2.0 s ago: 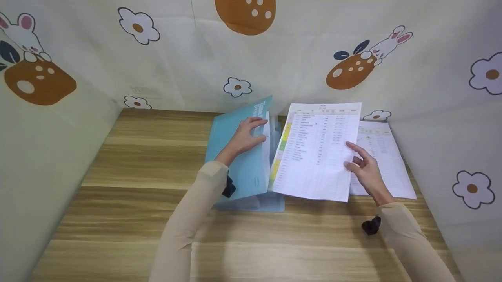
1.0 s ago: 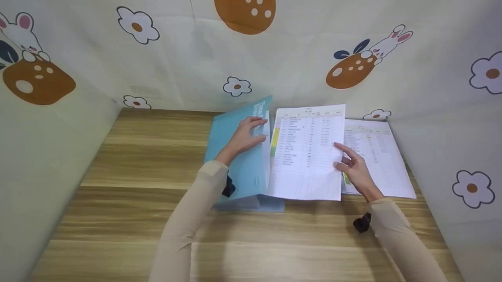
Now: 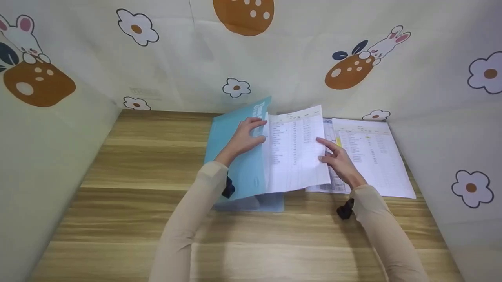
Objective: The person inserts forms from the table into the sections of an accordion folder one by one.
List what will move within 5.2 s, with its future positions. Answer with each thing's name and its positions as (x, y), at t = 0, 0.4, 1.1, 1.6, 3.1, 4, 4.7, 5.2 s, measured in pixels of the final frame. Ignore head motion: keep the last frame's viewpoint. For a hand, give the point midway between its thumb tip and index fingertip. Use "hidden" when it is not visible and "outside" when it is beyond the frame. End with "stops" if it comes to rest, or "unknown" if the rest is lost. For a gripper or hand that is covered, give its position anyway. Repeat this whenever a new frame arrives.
white form with yellow-green margin: (293, 151) (294, 150) (292, 153) (288, 152) (278, 156) stops
right hand: (315, 151) (316, 150) (315, 152) (310, 151) (291, 156) (283, 156) (282, 156) (286, 166)

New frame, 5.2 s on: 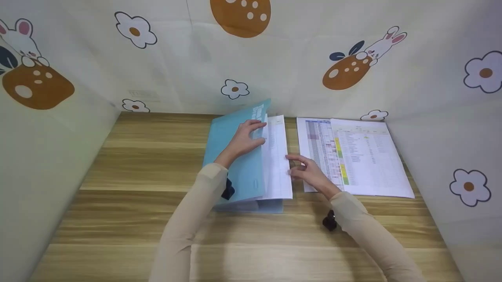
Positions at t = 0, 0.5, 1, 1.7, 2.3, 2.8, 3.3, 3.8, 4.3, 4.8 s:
right hand: (284, 166) (284, 170) (278, 170) (271, 171) (271, 170) (272, 170) (284, 165) (304, 159) (324, 155) (357, 154)

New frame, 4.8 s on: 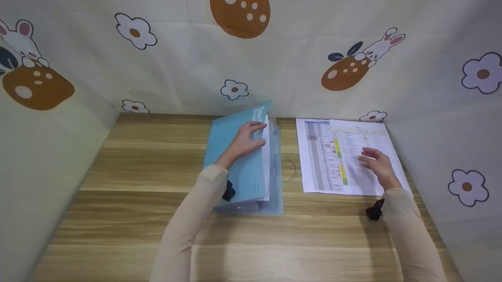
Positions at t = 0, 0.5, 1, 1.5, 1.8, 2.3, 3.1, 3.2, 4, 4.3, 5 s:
white form with yellow-green margin: (368, 157) (368, 157) (368, 157) (367, 157) (367, 157) (365, 158) (363, 157) (363, 157) (359, 148) (354, 146) (339, 144)
right hand: (357, 155) (379, 163) (394, 173) (395, 176) (394, 177) (395, 175) (387, 171) (388, 170) (388, 162) (380, 162) (365, 162)

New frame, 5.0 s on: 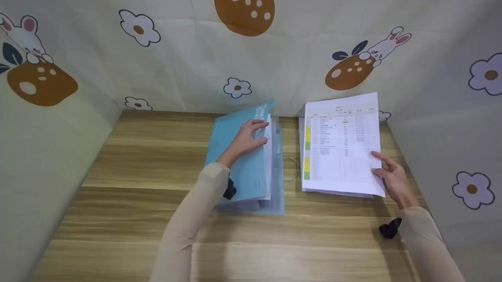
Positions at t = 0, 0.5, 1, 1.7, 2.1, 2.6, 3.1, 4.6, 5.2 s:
white form with yellow-green margin: (342, 144) (332, 145) (327, 147) (319, 150) (318, 155) (314, 157) (309, 159) (308, 163) (309, 166)
right hand: (368, 162) (355, 166) (348, 169) (339, 172) (339, 176) (336, 178) (335, 179) (333, 183) (336, 185)

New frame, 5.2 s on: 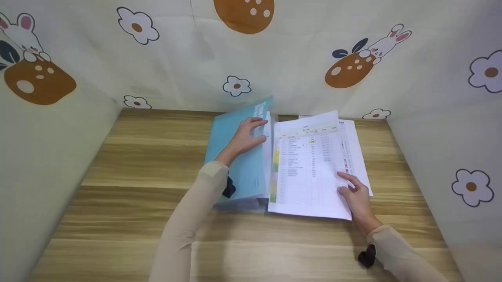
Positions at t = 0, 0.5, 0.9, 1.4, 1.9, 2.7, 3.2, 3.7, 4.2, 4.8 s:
white form with yellow-green margin: (309, 164) (314, 166) (317, 167) (317, 163) (313, 161) (311, 149) (310, 150) (319, 148) (327, 143) (326, 145)
right hand: (336, 183) (344, 180) (347, 179) (348, 174) (344, 171) (341, 159) (340, 163) (346, 165) (352, 166) (348, 168)

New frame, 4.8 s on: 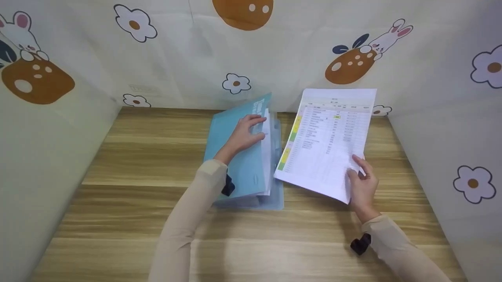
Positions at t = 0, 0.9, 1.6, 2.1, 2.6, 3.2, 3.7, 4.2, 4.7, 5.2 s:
white form with yellow-green margin: (326, 142) (315, 155) (313, 160) (305, 161) (300, 161) (294, 155) (293, 151) (287, 154) (281, 152) (278, 154)
right hand: (349, 165) (337, 175) (337, 180) (332, 180) (327, 179) (321, 169) (321, 165) (311, 168) (300, 167) (291, 166)

